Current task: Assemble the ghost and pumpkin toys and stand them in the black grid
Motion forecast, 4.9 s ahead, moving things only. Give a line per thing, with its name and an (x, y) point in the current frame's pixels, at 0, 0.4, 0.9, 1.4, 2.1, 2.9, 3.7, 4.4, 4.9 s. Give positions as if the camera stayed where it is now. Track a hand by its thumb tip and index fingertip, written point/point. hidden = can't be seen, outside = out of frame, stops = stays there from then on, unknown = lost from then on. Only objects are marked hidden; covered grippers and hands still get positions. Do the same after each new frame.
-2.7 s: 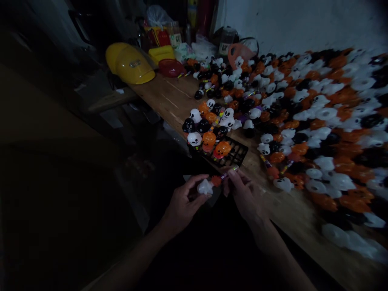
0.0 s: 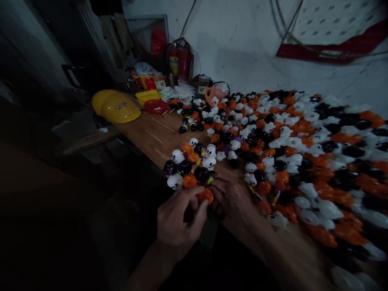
orange pumpkin toy with red collar and candy stick: (281, 184) (281, 184) (281, 184) (281, 184) (281, 184) (281, 184) (276, 171) (235, 175) (225, 182)
left hand: (203, 201)/(205, 189) (206, 176)/(211, 165) (205, 173)/(209, 165) (208, 171)/(214, 163) (210, 175)/(210, 170) (214, 183)/(211, 171) (214, 181)/(212, 171) (210, 178)/(210, 170) (209, 178)/(210, 170)
right hand: (211, 188)/(205, 190) (209, 186)/(201, 189) (241, 163)/(239, 162) (249, 151)/(246, 155) unknown

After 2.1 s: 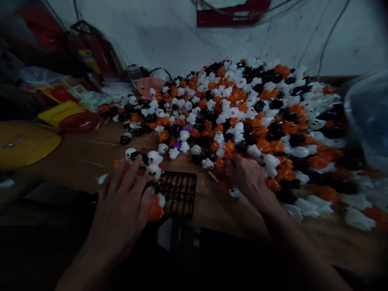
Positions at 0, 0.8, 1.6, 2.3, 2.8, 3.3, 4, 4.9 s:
orange pumpkin toy with red collar and candy stick: (229, 157) (229, 157) (221, 149) (186, 171) (178, 183) (186, 182) (175, 180) (165, 187)
left hand: (149, 190)/(152, 182) (156, 197)/(153, 182) (156, 194)/(154, 182) (150, 193)/(153, 181) (148, 194)/(153, 182) (148, 196)/(153, 182) (147, 195)/(151, 178) (133, 195)/(146, 177)

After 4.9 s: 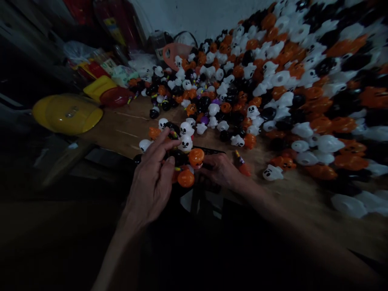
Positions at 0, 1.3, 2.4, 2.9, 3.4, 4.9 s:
black toy with white collar and candy stick: (155, 112) (155, 112) (146, 107) hidden hidden (235, 187)
orange pumpkin toy with black collar and candy stick: hidden hidden hidden (156, 100) (151, 97) (253, 160)
left hand: (173, 159)/(182, 144) (199, 161)/(198, 147) (151, 107)/(148, 107) unknown

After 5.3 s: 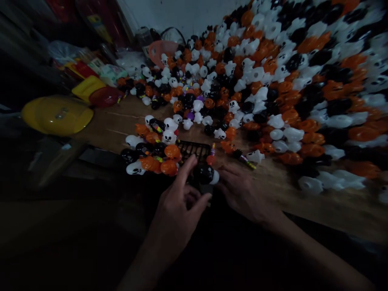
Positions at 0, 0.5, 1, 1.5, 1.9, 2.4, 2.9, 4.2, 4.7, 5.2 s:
black toy with white collar and candy stick: (208, 175) (200, 164) (198, 156) (199, 157) (205, 167) (200, 167) (202, 176) (185, 139) (187, 136) (194, 134)
left hand: (206, 192)/(195, 157) (172, 154)/(174, 134) (177, 155)/(178, 145) (176, 155)/(178, 145) (178, 159)/(180, 143) (192, 176)/(187, 150) (192, 181)/(206, 162) (168, 162)/(171, 149) (166, 160)/(173, 147) (120, 144)/(111, 119)
right hand: (218, 181)/(211, 179) (205, 175)/(201, 174) (206, 167)/(203, 165) (208, 168)/(205, 163) (214, 168)/(206, 163) (214, 169)/(207, 164) (214, 185)/(203, 183) (185, 147)/(180, 145) (187, 146)/(182, 144) (185, 144)/(185, 144)

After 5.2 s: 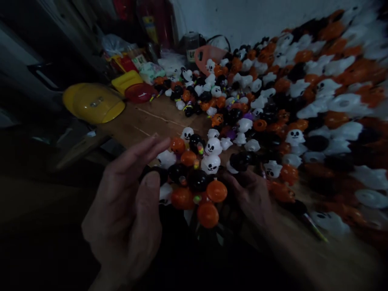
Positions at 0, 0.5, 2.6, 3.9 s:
black toy with white collar and candy stick: (239, 162) (229, 172) (335, 223) (244, 153)
orange pumpkin toy with black collar and candy stick: (287, 196) (287, 196) (255, 191) hidden
left hand: (161, 178)/(161, 140) (157, 191)/(153, 161) (214, 162)/(225, 153) (225, 167)/(224, 165)
right hand: (226, 174)/(223, 171) (224, 183)/(221, 178) (340, 219)/(321, 211) (234, 176)/(228, 178)

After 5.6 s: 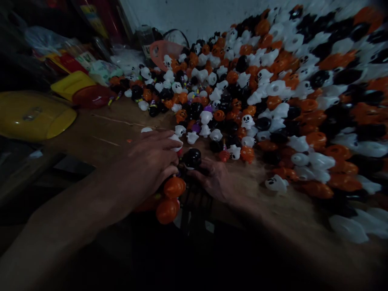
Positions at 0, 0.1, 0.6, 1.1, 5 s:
black toy with white collar and candy stick: (192, 159) (191, 160) (185, 167) (186, 166) (186, 170)
left hand: (179, 163)/(180, 164) (177, 165)/(183, 158) (177, 165)/(176, 168) (173, 167)/(177, 163) (37, 92)/(68, 100)

